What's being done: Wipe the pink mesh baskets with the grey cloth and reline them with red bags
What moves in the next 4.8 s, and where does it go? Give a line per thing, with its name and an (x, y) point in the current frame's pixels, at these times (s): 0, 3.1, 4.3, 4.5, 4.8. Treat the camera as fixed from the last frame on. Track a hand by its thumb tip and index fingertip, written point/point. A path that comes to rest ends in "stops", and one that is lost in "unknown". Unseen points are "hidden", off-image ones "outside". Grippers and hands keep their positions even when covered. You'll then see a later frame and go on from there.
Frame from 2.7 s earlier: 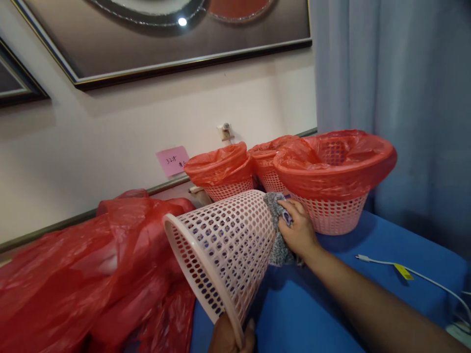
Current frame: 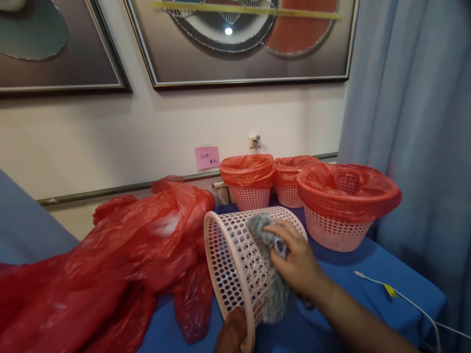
unlined pink mesh basket: (250, 263) (251, 265) (252, 256) (257, 253) (249, 251)
grey cloth: (271, 260) (290, 247) (297, 252) (286, 253) (271, 244)
left hand: (262, 314)/(269, 309) (270, 338)/(273, 316) (271, 311)/(274, 288) (270, 310)/(276, 286) (257, 305)/(263, 290)
right hand: (277, 250)/(265, 229) (297, 247)/(286, 227) (298, 248)/(294, 233) (288, 248)/(284, 231) (275, 242)/(270, 228)

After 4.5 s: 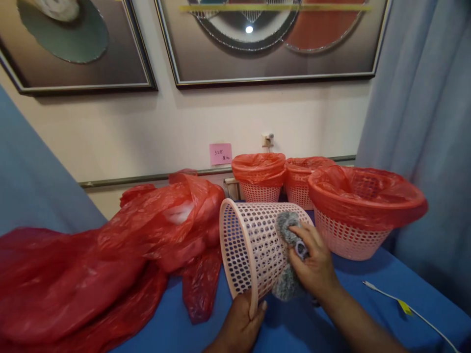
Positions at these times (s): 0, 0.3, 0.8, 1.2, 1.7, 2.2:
unlined pink mesh basket: (261, 247) (254, 245) (253, 248) (252, 250) (263, 239) (254, 242)
grey cloth: (290, 251) (275, 240) (256, 249) (295, 235) (283, 248) (287, 236)
left hand: (270, 303)/(277, 281) (258, 296)/(265, 284) unknown
right hand: (293, 246)/(290, 229) (280, 239)/(276, 224) (264, 252)/(256, 233) (294, 231)/(293, 220) (288, 261)/(283, 245) (287, 233)/(285, 220)

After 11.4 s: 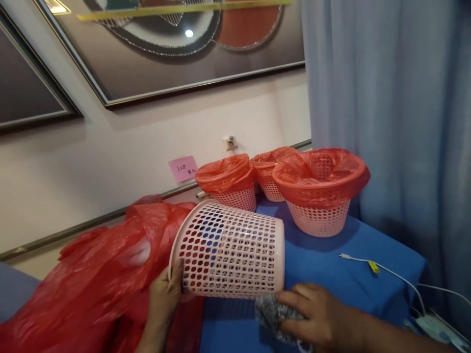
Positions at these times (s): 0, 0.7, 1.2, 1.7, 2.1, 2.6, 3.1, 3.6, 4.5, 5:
unlined pink mesh basket: (227, 252) (217, 258) (215, 267) (216, 263) (219, 259) (219, 251) (219, 248) (219, 245) stops
grey cloth: (277, 317) (287, 264) (294, 258) (297, 279) (292, 275) (267, 261) (296, 302) (281, 295) (281, 283) (280, 294)
left hand: (184, 258)/(186, 276) (244, 235)/(242, 221) (232, 265)/(235, 245) (231, 264)/(234, 245) (234, 254)/(237, 237) (240, 239)/(241, 229) (239, 237)/(239, 228) (237, 234)/(236, 227) stops
right hand: (294, 323)/(281, 315) (293, 262)/(269, 239) (291, 247)/(277, 231) (292, 259)/(280, 246) (289, 262)/(277, 245) (273, 285)/(255, 266) (295, 290)/(286, 287) (282, 282)/(272, 257) (282, 271)/(271, 246) (284, 289)/(272, 254)

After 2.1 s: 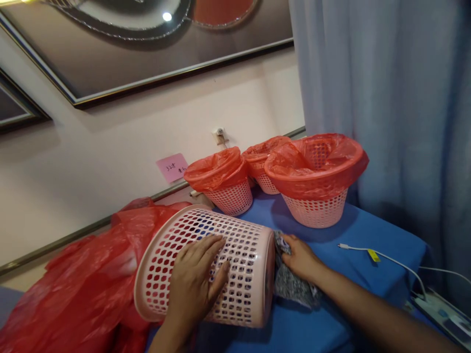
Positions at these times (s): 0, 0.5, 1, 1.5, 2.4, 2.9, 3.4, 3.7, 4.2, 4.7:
unlined pink mesh basket: (208, 267) (208, 257) (209, 253) (209, 250) (207, 250) (206, 249) (206, 248) stops
grey cloth: (290, 272) (260, 264) (294, 299) (280, 291) (279, 280) (278, 292) (274, 296) (280, 319) (279, 302) hidden
left hand: (224, 259)/(227, 241) (231, 242)/(232, 230) (230, 239)/(230, 229) (228, 237)/(228, 228) (226, 238)/(225, 228) (226, 236)/(225, 228) stops
right hand: (286, 258)/(273, 241) (268, 289)/(247, 271) (293, 286)/(284, 284) (280, 278)/(269, 253) (280, 267)/(267, 243) (282, 286)/(268, 252) (281, 302)/(270, 262) (281, 304)/(267, 277) (275, 284)/(268, 253) unknown

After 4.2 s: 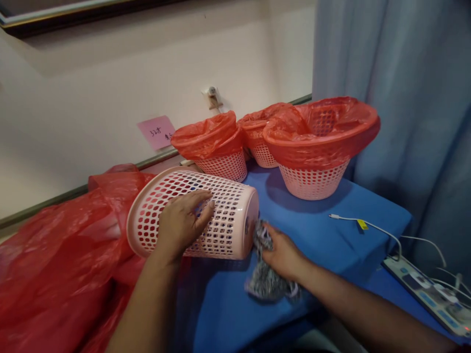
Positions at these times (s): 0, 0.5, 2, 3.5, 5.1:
grey cloth: (266, 265) hidden (263, 208) (259, 257) hidden

